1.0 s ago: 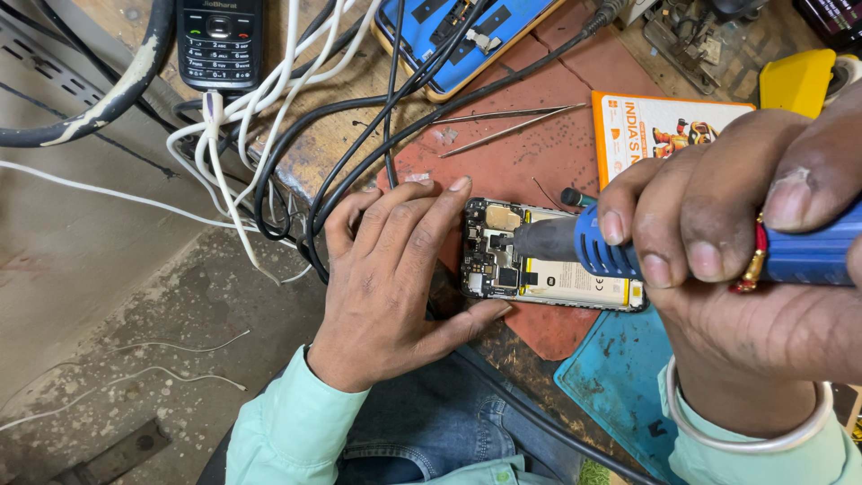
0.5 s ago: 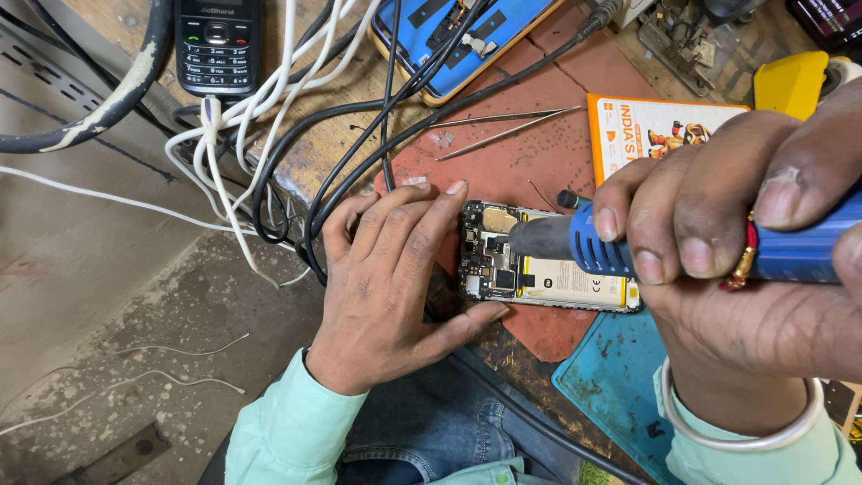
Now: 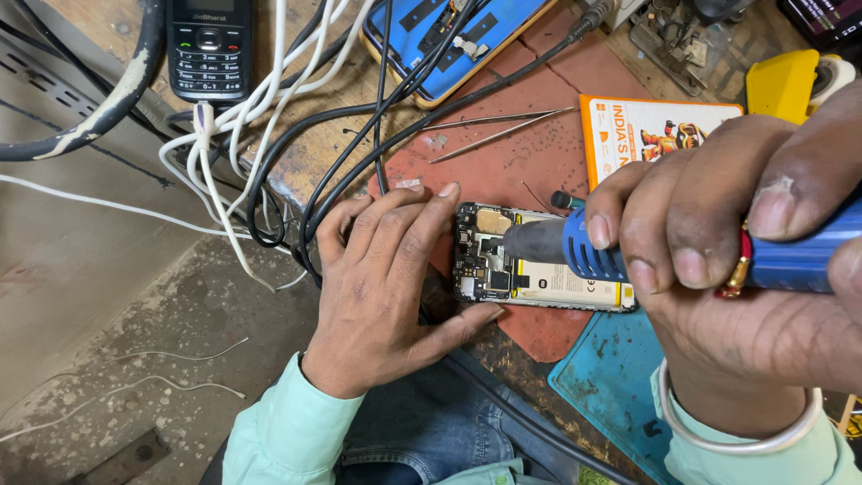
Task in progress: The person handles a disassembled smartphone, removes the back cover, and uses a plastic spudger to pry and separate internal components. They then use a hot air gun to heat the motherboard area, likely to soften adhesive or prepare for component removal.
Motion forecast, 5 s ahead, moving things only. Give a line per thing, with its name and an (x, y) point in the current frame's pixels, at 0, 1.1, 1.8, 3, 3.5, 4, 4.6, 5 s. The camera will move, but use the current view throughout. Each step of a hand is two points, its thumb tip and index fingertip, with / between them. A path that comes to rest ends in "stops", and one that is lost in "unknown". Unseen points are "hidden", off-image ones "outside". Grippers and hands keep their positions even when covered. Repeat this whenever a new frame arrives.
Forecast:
blue hot air gun: (587, 247) (588, 255) (573, 269) (578, 282) (579, 280) (582, 277) (595, 273) (585, 273)
right hand: (858, 246)/(776, 238) outside/(777, 226) (858, 274)/(767, 235) outside/(775, 253) outside/(786, 246) outside/(796, 248) outside/(798, 261) outside/(808, 239)

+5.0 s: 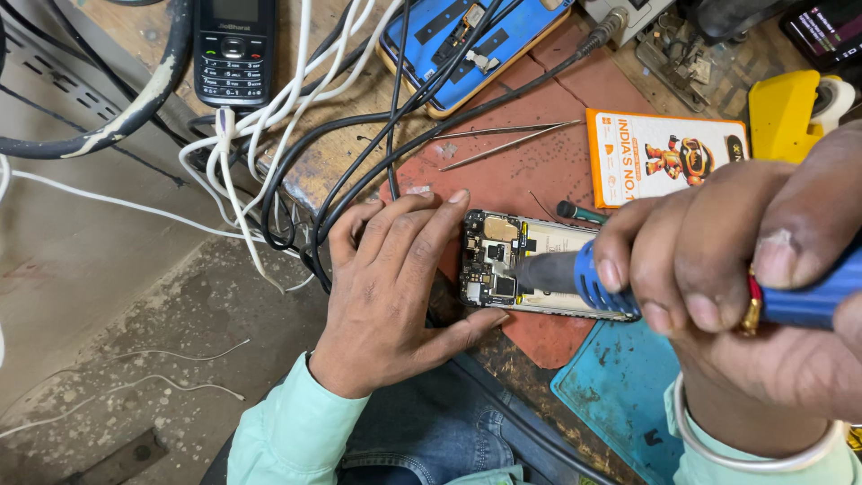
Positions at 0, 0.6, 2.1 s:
blue hot air gun: (593, 279) (617, 275) (590, 293)
right hand: outside/(805, 250) outside/(808, 250) (840, 315)/(770, 271)

